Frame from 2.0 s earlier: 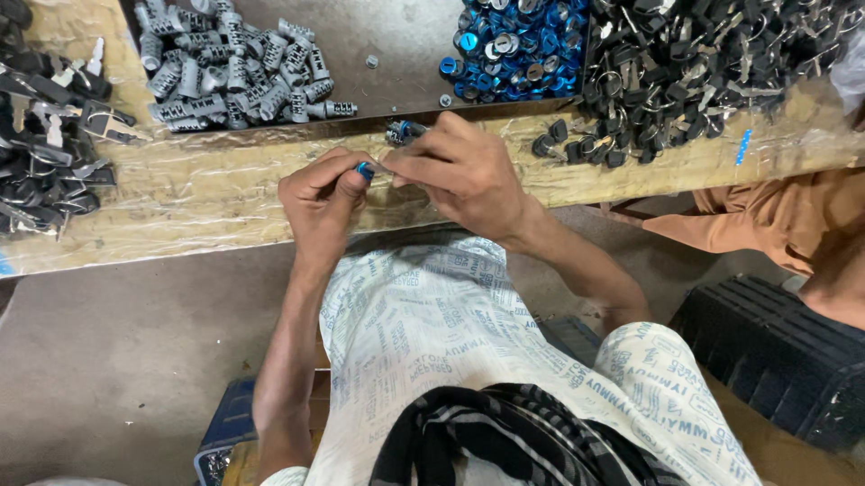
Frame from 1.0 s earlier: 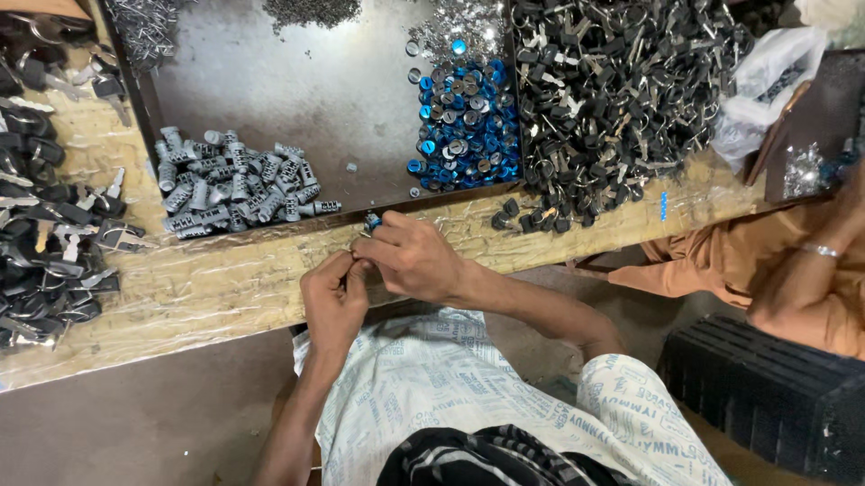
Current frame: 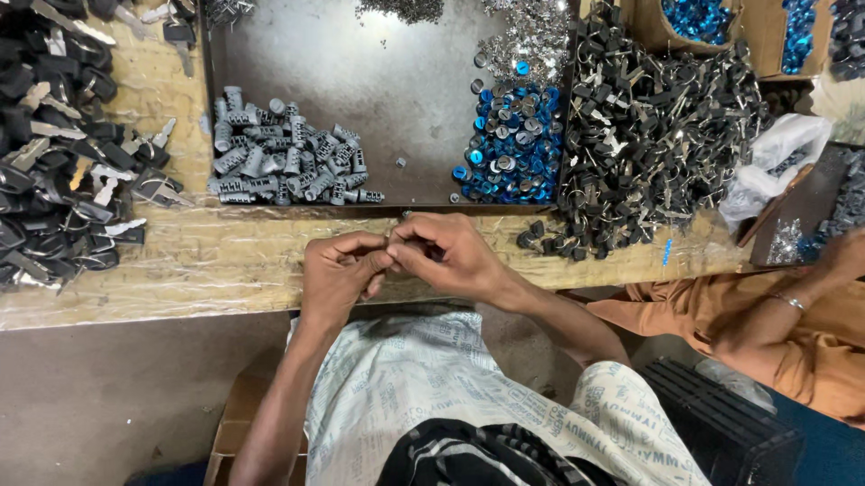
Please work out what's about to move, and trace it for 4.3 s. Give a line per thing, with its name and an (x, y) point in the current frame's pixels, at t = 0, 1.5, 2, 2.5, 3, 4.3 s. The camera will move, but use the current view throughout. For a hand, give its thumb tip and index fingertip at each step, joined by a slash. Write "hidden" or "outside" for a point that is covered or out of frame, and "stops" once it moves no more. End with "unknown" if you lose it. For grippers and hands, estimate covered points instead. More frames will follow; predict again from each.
left hand: (387, 250)/(390, 246) (376, 249)/(379, 250) (392, 261)/(388, 259) (367, 243)/(372, 246) (334, 224)/(337, 227) (334, 222)/(336, 225)
right hand: (396, 248)/(396, 243) (401, 242)/(400, 239) (406, 256)/(408, 253) (383, 230)/(383, 225) unknown

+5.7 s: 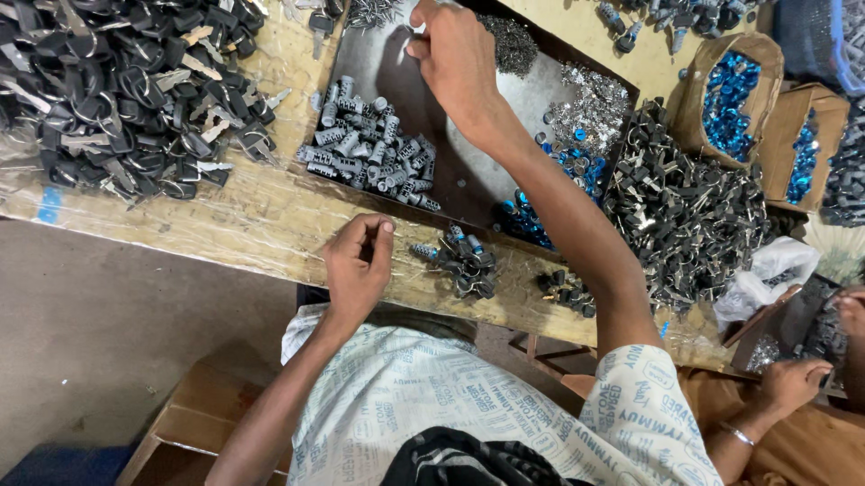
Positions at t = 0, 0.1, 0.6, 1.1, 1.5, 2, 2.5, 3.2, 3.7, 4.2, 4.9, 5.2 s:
grey slotted lock cylinder: hidden hidden hidden hidden hidden hidden hidden (406, 100) (413, 99) (471, 231) (456, 283) (453, 290)
left hand: (387, 223)/(387, 227) (388, 223)/(387, 226) (376, 224)/(383, 234) (427, 262)/(437, 267) (431, 274)/(440, 274) (426, 269)/(432, 268) (402, 255)/(409, 257) (385, 238)/(389, 247) (379, 235)/(383, 241) (398, 248)/(408, 257) (444, 277)/(440, 286) (442, 283)/(429, 290)
right hand: (406, 34)/(410, 15) (408, 44)/(411, 31) (421, 121)/(427, 113) (443, 277)/(454, 271) (447, 286)/(457, 283) (437, 285)/(442, 269) (418, 263)/(417, 249) (440, 94)/(445, 89) (405, 111)/(416, 97) (469, 239)/(473, 218) (456, 290)/(457, 267) (458, 299)/(456, 274)

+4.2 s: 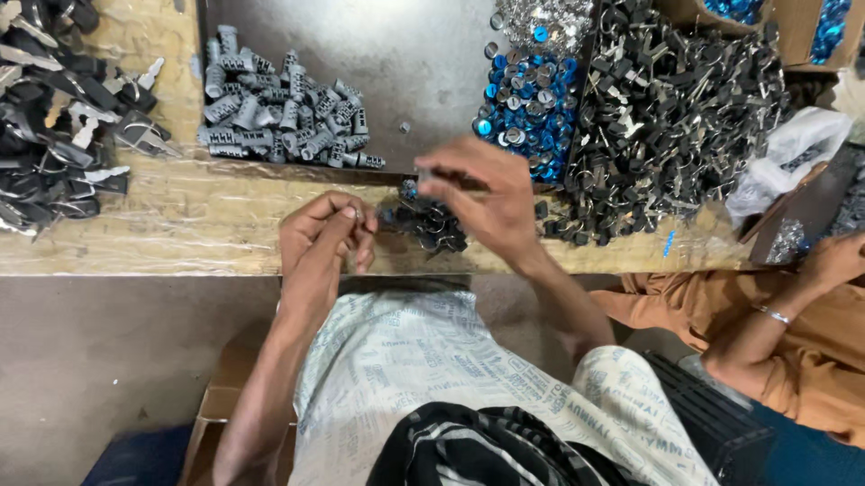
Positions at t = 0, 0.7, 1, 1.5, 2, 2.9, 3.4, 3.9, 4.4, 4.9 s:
grey slotted lock cylinder: (426, 175) (419, 236) (418, 245) (401, 242) (357, 224) (333, 207) (334, 206) (334, 204) (430, 253) (427, 318)
small blue metal cap: hidden hidden hidden hidden hidden hidden hidden (434, 119) (432, 250) (385, 248)
left hand: (350, 210)/(364, 218) (404, 233)/(403, 243) (403, 240)/(392, 249) (397, 243)/(389, 234) (350, 218)/(350, 213) (331, 204)/(325, 202) (331, 202)/(323, 198) (330, 201)/(325, 196) (420, 259)/(418, 251) (422, 301)/(430, 295)
right hand: (426, 184)/(426, 160) (424, 243)/(417, 220) (427, 252)/(416, 228) (404, 255)/(401, 225) (451, 168)/(455, 146) (461, 112)/(459, 102) (456, 123)/(458, 114) (452, 123)/(439, 103) (436, 258)/(438, 245) (407, 317)/(425, 293)

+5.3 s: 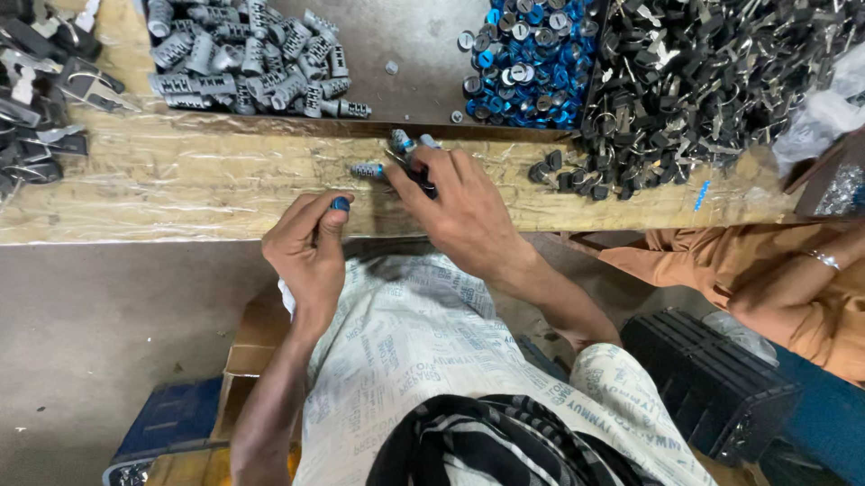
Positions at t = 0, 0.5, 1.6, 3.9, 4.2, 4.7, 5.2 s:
bunch of black-headed keys on a ring: (422, 173) (408, 193) (398, 189) stops
grey lock cylinder with blue cap: (368, 170) (387, 180) (384, 183) (344, 173) stops
grey slotted lock cylinder: (339, 207) (381, 205) hidden (416, 235) stops
small blue metal cap: (341, 204) (383, 203) hidden (415, 227) stops
left hand: (348, 204)/(345, 195) (386, 207)/(385, 194) (384, 210)/(392, 188) (337, 180)/(357, 189) (385, 203)/(395, 196) (305, 152)/(312, 150) (305, 155)/(312, 160)
right hand: (405, 213)/(397, 178) (420, 197)/(428, 188) (406, 201)/(402, 188) outside (418, 211)/(404, 200) unknown

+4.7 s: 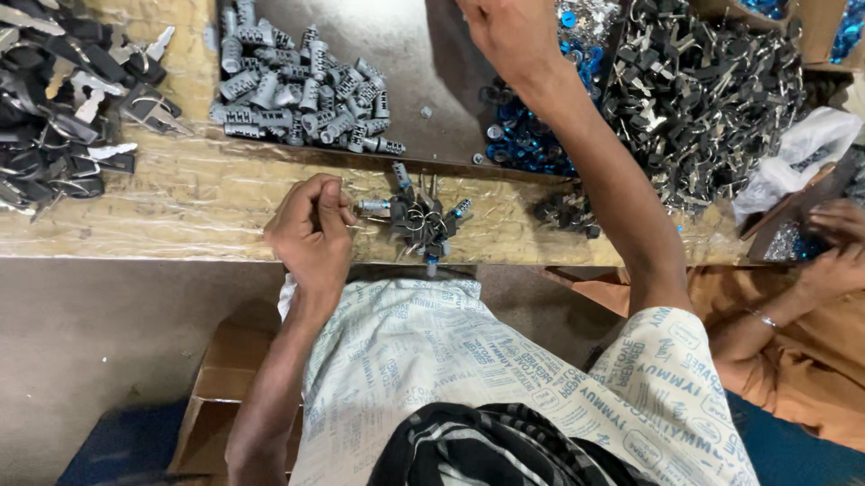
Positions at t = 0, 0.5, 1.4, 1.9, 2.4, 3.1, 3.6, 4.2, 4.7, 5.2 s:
grey slotted lock cylinder: hidden hidden hidden (247, 9) (247, 9) hidden hidden hidden hidden (402, 161)
left hand: (333, 182)/(338, 181) (333, 186)/(339, 190) (409, 238)/(404, 241) (344, 177)/(346, 179) (342, 180)/(345, 184) (379, 215)/(388, 213) (383, 227)/(392, 223) (383, 215)/(392, 213) (353, 185)/(354, 187) (354, 192)/(367, 204)

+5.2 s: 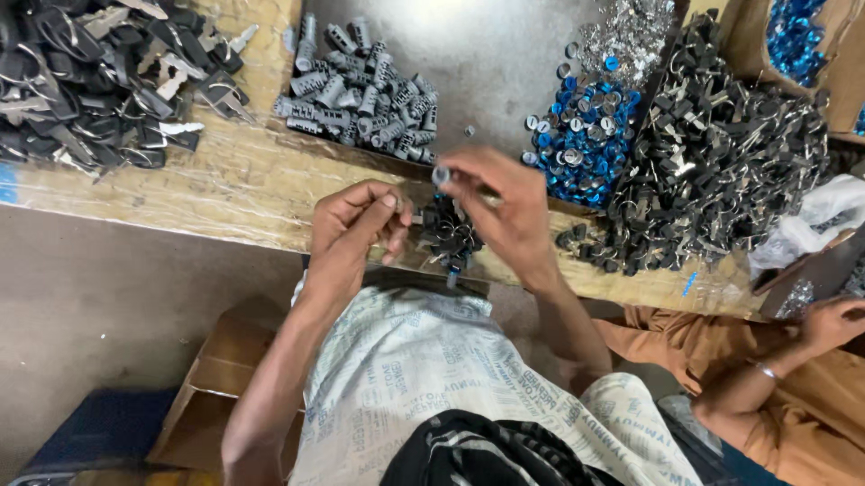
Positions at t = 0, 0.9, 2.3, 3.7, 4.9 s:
grey slotted lock cylinder: (442, 175) (449, 257) (379, 201) (416, 224) (370, 230)
small blue metal cap: hidden hidden (522, 115) (421, 218) (375, 227)
left hand: (391, 199)/(402, 212) (439, 252)/(431, 261) (378, 198)/(376, 193) (403, 228)/(401, 218) (382, 230)/(376, 218)
right hand: (447, 182)/(445, 157) (458, 265)/(457, 245) (519, 120)/(530, 123) (440, 220)/(444, 212) (451, 267)/(459, 254)

